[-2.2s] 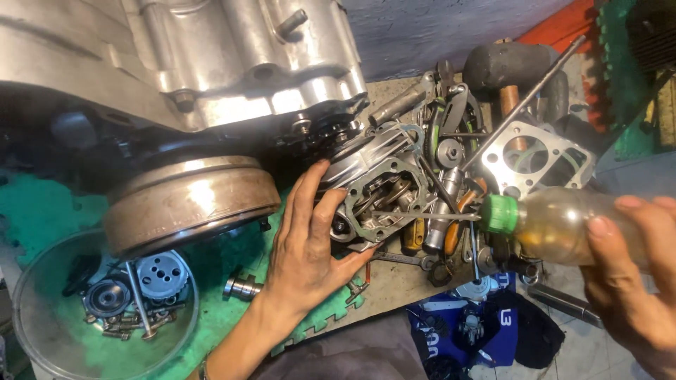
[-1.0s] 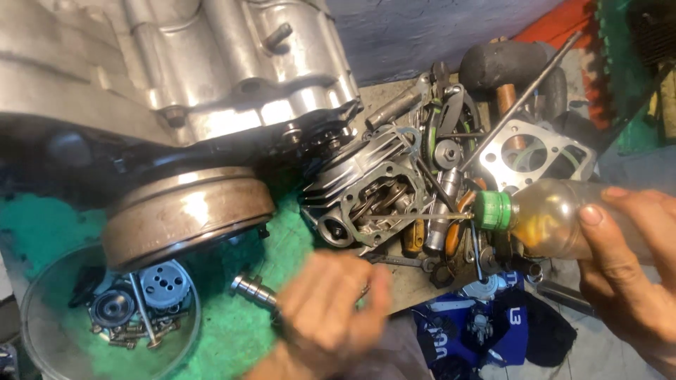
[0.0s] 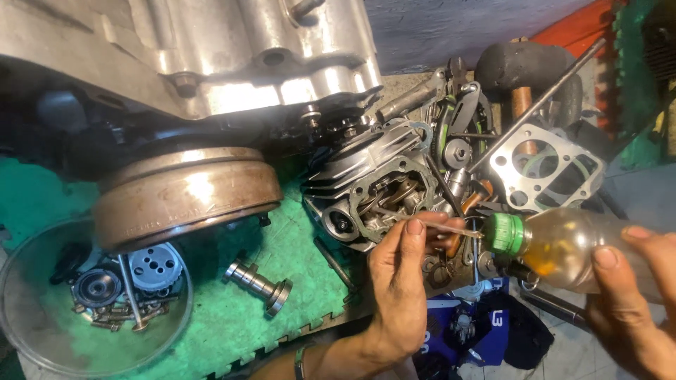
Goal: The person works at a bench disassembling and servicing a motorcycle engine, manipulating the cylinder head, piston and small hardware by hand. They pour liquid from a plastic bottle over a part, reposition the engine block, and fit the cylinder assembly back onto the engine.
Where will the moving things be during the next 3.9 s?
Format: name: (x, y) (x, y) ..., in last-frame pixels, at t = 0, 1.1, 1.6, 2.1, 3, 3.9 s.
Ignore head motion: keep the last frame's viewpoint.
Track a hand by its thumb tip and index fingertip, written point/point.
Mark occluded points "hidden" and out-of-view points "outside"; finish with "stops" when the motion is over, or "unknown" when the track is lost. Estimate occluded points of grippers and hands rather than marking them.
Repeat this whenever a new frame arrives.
clear plastic oil bottle with green cap: (591, 253) (603, 198) (602, 203) stops
right hand: (597, 277)/(602, 259) (597, 224)/(563, 202) (592, 220)/(569, 209) (596, 223)/(566, 213) (583, 227)/(561, 210) (592, 228)/(564, 215)

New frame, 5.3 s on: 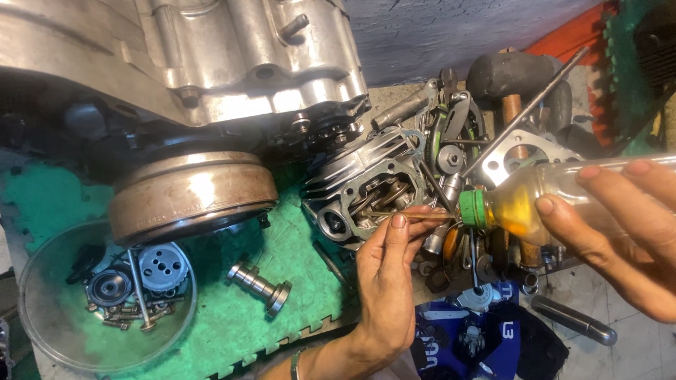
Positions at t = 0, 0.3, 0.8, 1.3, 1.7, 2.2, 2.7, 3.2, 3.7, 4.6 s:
clear plastic oil bottle with green cap: (583, 201) (582, 200) (583, 201) (588, 204) (586, 205) (583, 206) (584, 204) (586, 203) (620, 221) (622, 208)
left hand: (396, 216)/(431, 210) (395, 217)/(431, 210) (397, 216)/(432, 210) (399, 214)/(437, 213) (399, 215)/(437, 214) (399, 216)/(435, 213) (397, 216)/(433, 211) (403, 216)/(436, 212) (441, 200)/(475, 207) (433, 199)/(468, 201)
right hand: (575, 223)/(545, 208) (580, 221)/(545, 210) (572, 228)/(547, 214) (581, 228)/(550, 214) (580, 235)/(549, 221) (582, 223)/(546, 214) (573, 220)/(540, 211) (578, 231)/(549, 204) (637, 249)/(597, 209) (630, 250)/(591, 206)

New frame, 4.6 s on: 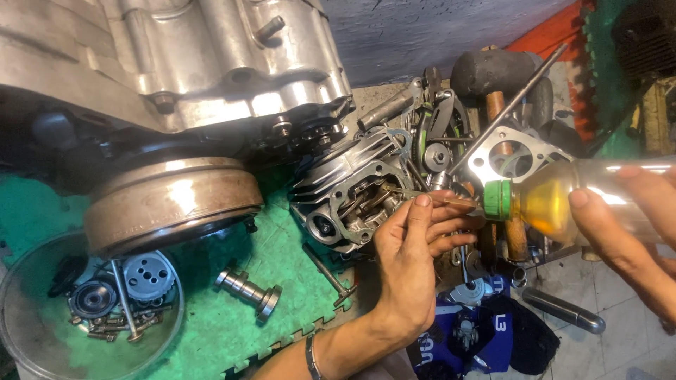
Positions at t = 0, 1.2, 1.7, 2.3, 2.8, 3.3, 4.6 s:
clear plastic oil bottle with green cap: (600, 201) (602, 200) (603, 201) (594, 212) (670, 32) (647, 57) hidden
left hand: (418, 197)/(452, 198) (424, 196)/(457, 197) (425, 196)/(458, 199) (486, 345)/(487, 338) (379, 285)/(379, 272) (410, 194)/(420, 157) outside
right hand: (608, 241)/(570, 199) (609, 240)/(588, 192) (604, 247)/(583, 199) (541, 228)/(609, 171) (611, 58)/outside (638, 51)/outside (529, 181)/(548, 165)

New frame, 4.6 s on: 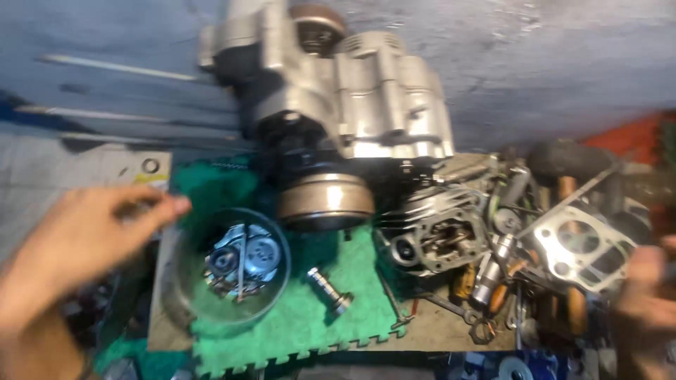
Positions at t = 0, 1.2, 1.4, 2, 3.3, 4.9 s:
clear plastic bowl of small engine parts: (232, 271) (337, 316) (416, 330) (571, 319) (541, 310) (537, 238)
short steel camshaft: (330, 291) (330, 291) (330, 291) (330, 291) (323, 291) (566, 241)
right hand: (600, 260)/(620, 249) outside/(392, 324) (459, 356)/(465, 309) (639, 305)/(657, 272) (580, 275)/(577, 253) (559, 258)/(582, 231)

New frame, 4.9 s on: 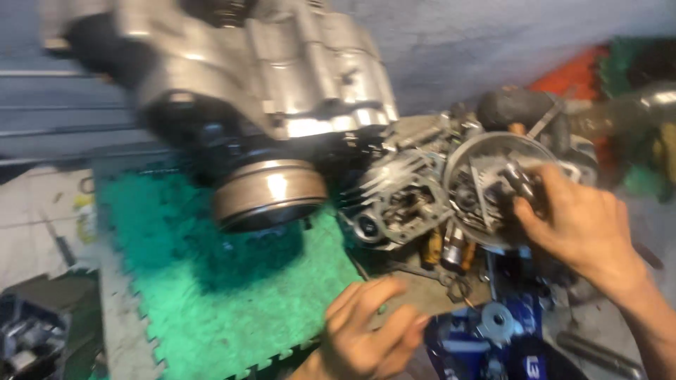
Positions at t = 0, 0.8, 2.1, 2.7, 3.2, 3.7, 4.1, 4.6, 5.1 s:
silver engine block with flywheel: (248, 90) (248, 90) (282, 79) (318, 116) (278, 119) (143, 222) (117, 246) (135, 235) (71, 211)
left hand: (413, 313)/(404, 302) (156, 348)/(144, 345) (119, 126)/(168, 89) (105, 140)/(125, 104) outside outside (100, 228)/(106, 211) (92, 216)/(91, 208) outside
right hand: (519, 206)/(536, 176) (496, 179)/(499, 176) (318, 54)/(317, 74) (312, 87)/(307, 102) (267, 116)/(260, 131) (258, 133)/(245, 151) (220, 124)/(210, 142) (246, 151)/(240, 156) (241, 192)/(222, 153)

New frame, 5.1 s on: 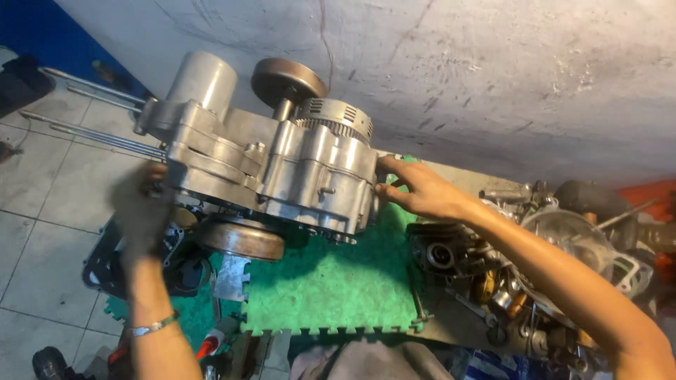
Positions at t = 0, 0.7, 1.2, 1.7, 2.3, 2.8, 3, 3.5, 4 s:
finned aluminium cylinder head: (452, 251) (452, 251) (452, 251) (450, 238) (446, 187) (454, 186) (454, 192) (454, 191) (453, 185)
right hand: (380, 189)/(371, 160) (385, 151)/(376, 148) (496, 198)/(482, 175) (495, 276)/(458, 198) (461, 223)/(471, 151) (466, 188)/(485, 155) (508, 229)/(512, 215) (537, 246)/(560, 241) (479, 180)/(489, 161)

